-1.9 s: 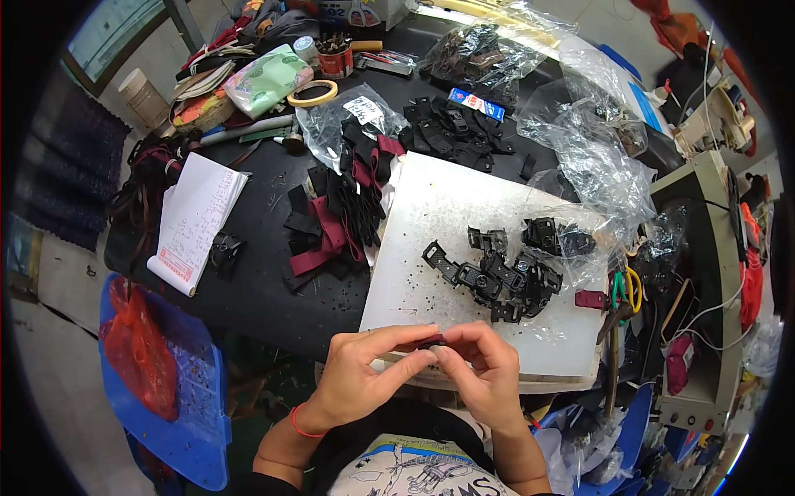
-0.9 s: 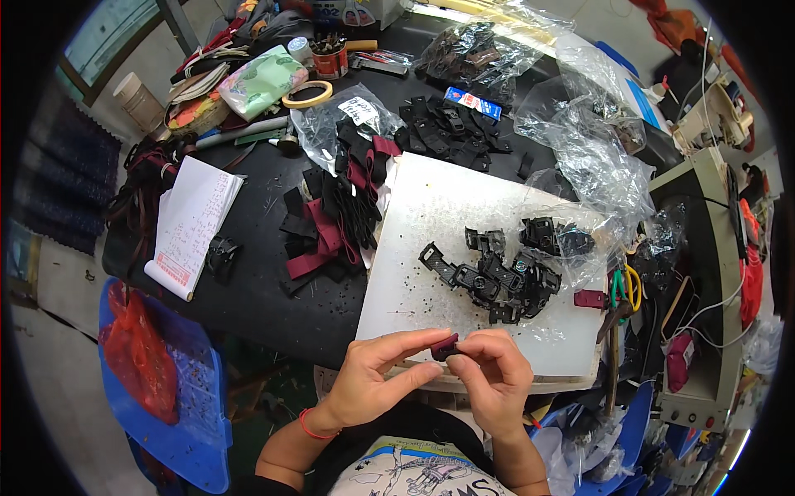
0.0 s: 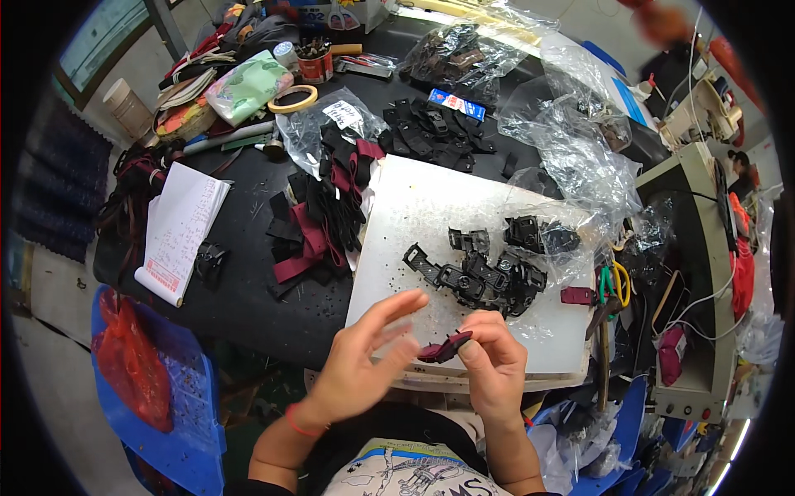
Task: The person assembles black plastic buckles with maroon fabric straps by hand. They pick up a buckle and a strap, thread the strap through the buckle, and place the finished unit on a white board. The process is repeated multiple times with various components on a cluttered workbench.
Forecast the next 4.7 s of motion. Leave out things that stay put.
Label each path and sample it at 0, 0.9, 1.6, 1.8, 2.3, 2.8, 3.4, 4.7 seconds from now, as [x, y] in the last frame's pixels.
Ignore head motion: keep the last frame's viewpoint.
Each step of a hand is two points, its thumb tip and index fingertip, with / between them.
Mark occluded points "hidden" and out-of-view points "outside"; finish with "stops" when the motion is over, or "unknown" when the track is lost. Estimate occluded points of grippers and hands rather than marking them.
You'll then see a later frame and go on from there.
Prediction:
maroon fabric strap: [445, 348] [432, 342] [435, 339] [424, 337] [422, 356] [575, 288] stops
black plastic buckle: [450, 353] [446, 350] [441, 335] [440, 331] hidden hidden hidden hidden
black plastic buckle: hidden hidden hidden hidden hidden hidden [550, 313] [422, 345]
left hand: [425, 349]/[424, 305] [435, 350]/[434, 338] [421, 358]/[426, 320] [410, 346]/[419, 320] [426, 361]/[432, 345] [433, 336]/[438, 314] [460, 351]/[465, 336] [416, 352]/[421, 339]
right hand: [452, 350]/[453, 333] [444, 340]/[443, 332] [452, 334]/[459, 322] [443, 343]/[456, 331] [448, 355]/[456, 349] [591, 304]/[601, 302] [547, 326]/[557, 305] [434, 346]/[434, 330]

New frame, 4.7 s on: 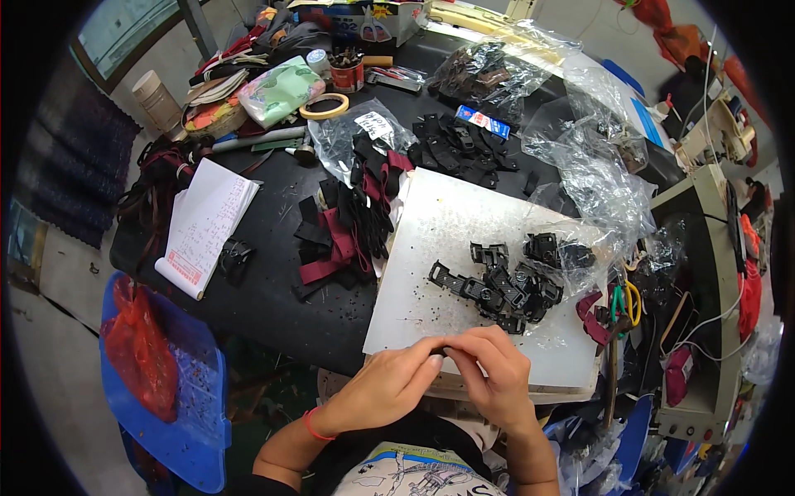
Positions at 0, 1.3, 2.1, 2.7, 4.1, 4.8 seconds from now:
maroon fabric strap: [319, 269] [323, 273] [440, 340] [457, 351] [446, 354] [440, 346]
black plastic buckle: [440, 351] [447, 346] [446, 347] [461, 364] hidden [451, 341]
left hand: [434, 358]/[439, 346] [335, 282]/[321, 263] [435, 350]/[440, 329] [444, 379]/[454, 344] [450, 361]/[456, 360] [431, 354]/[439, 328]
right hand: [451, 353]/[453, 338] [445, 362]/[454, 348] [446, 351]/[451, 336] [464, 364]/[478, 345] [459, 347]/[459, 337] [466, 345]/[468, 335]

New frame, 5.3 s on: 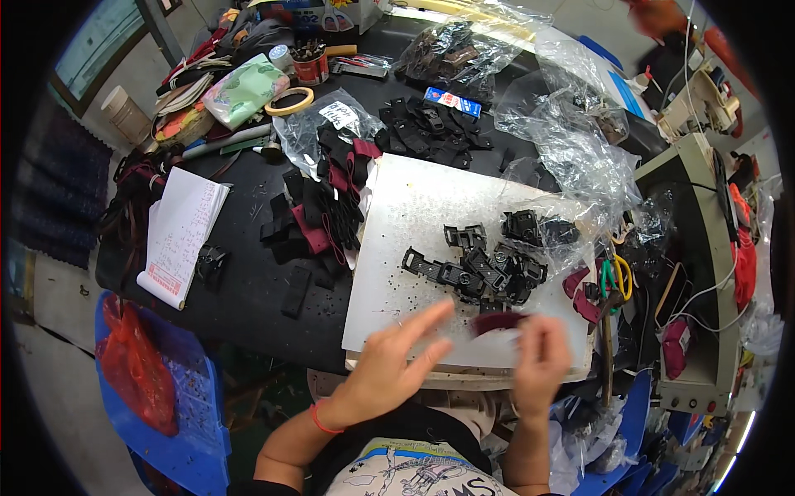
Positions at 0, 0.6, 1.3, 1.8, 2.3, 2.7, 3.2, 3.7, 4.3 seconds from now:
maroon fabric strap: [498, 322] [589, 310] stops
black plastic buckle: [422, 264] [419, 325] [425, 332] [416, 350] [407, 370] [402, 371] [442, 325] [418, 342] [430, 329]
black fabric strap: hidden hidden hidden hidden hidden hidden [277, 224] [410, 317] [425, 318]
left hand: [438, 337]/[438, 300] [409, 311]/[403, 311] [424, 317]/[428, 313] [403, 350]/[413, 353] [398, 362]/[405, 372] [396, 361]/[404, 374] [274, 228]/[276, 209] [390, 312]/[402, 297] [416, 329]/[424, 308]
right hand: [530, 327]/[530, 325] [442, 333]/[447, 309] [439, 350]/[449, 334] [431, 356]/[429, 338] [423, 387]/[420, 359] [419, 379]/[419, 361] [430, 360]/[436, 345] [419, 350]/[426, 332] [429, 332]/[436, 317]

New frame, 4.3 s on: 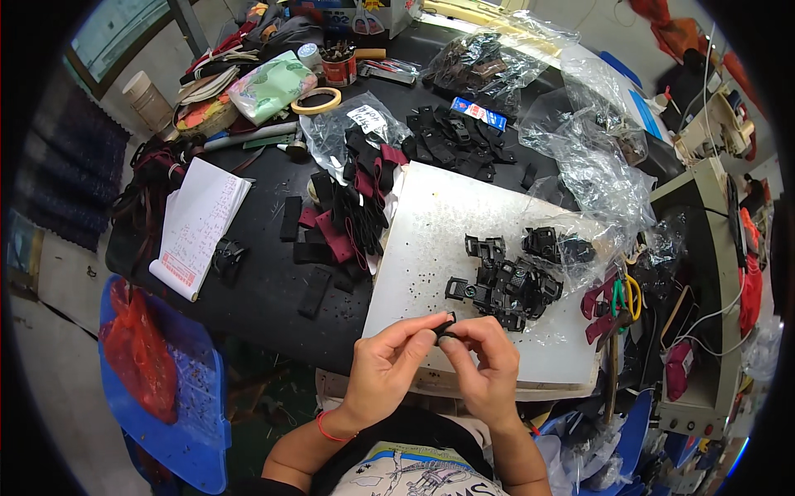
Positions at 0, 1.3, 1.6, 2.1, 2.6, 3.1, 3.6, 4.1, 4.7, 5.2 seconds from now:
black plastic buckle: [447, 337] [434, 385] [446, 354] [468, 347] [461, 358] [450, 353] [442, 350] [457, 343] hidden hidden
black fabric strap: [443, 326] [438, 377] [431, 339] [451, 344] [457, 348] [453, 345] [448, 339] [456, 352] [448, 349] [444, 335]
left hand: [433, 337]/[442, 316] [424, 374]/[436, 364] [431, 361]/[434, 345] [436, 363]/[440, 335] [445, 376]/[454, 333] [436, 346]/[449, 332] [435, 351]/[446, 331] [447, 360]/[446, 319] [446, 360]/[452, 345] [427, 338]/[432, 323]
right hand: [446, 340]/[454, 326] [443, 384]/[444, 374] [447, 357]/[449, 343] [462, 362]/[489, 335] [461, 367]/[474, 349] [450, 364]/[462, 352] [450, 355]/[462, 344] [462, 345]/[465, 343] [467, 352]/[467, 333] [451, 341]/[453, 334]

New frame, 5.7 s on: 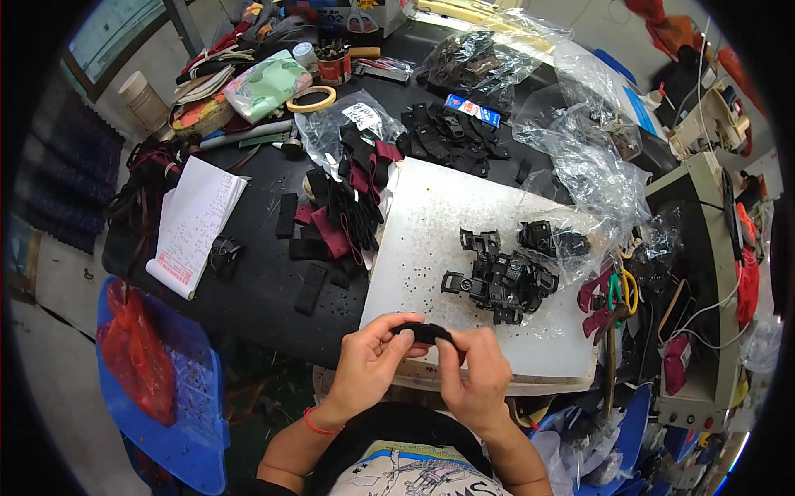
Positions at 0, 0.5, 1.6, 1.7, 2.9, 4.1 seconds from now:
black fabric strap: [424, 331] [526, 324] hidden hidden hidden hidden
black plastic buckle: [460, 284] [460, 284] [422, 324] [423, 328] [423, 366] [427, 337]
maroon fabric strap: [330, 232] [330, 232] [330, 232] [330, 232] [330, 232] [426, 318]
left hand: [409, 336]/[418, 313] [449, 327]/[460, 293] [421, 320]/[416, 330] [419, 322]/[413, 335] [412, 361]/[416, 378] [411, 316]/[425, 304]
right hand: [444, 340]/[450, 333] [549, 331]/[546, 336] [448, 332]/[456, 317] [444, 339]/[453, 325] [437, 378]/[434, 359] [433, 346]/[435, 328]

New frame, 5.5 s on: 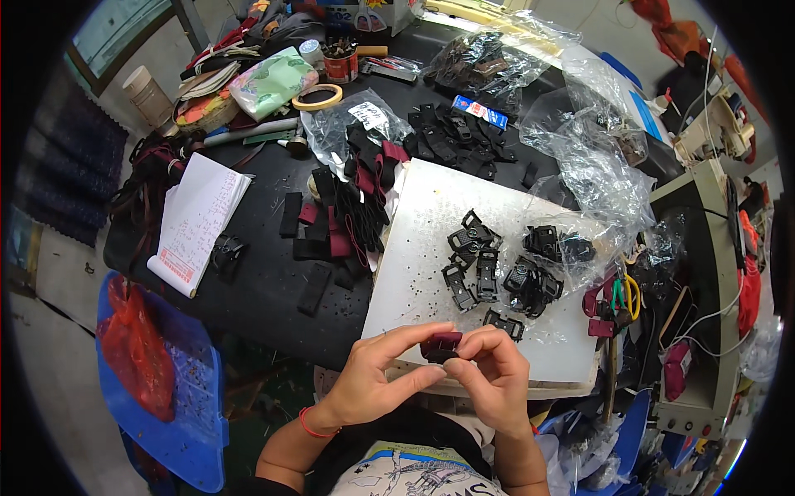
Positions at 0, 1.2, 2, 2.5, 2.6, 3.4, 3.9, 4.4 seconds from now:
black plastic buckle: [439, 352] [449, 338] hidden hidden hidden hidden hidden hidden
maroon fabric strap: [443, 340] [454, 330] [444, 343] [435, 333] [442, 333] [443, 345] [603, 305] [612, 304]
black plastic buckle: [458, 288] [458, 288] [458, 288] [458, 288] [458, 288] [458, 288] [458, 288] [416, 330]
left hand: [437, 369]/[444, 329] [439, 353]/[440, 306] [445, 355]/[449, 338] [438, 342]/[439, 325] [435, 351]/[439, 322] [423, 347]/[439, 327] [447, 288]/[453, 255] [414, 320]/[414, 325]
right hand: [446, 364]/[461, 350] [452, 341]/[459, 324] [466, 344]/[466, 323] [458, 333]/[456, 323] [462, 329]/[462, 321] [453, 338]/[455, 333] [606, 314]/[615, 309] [445, 331]/[451, 317]

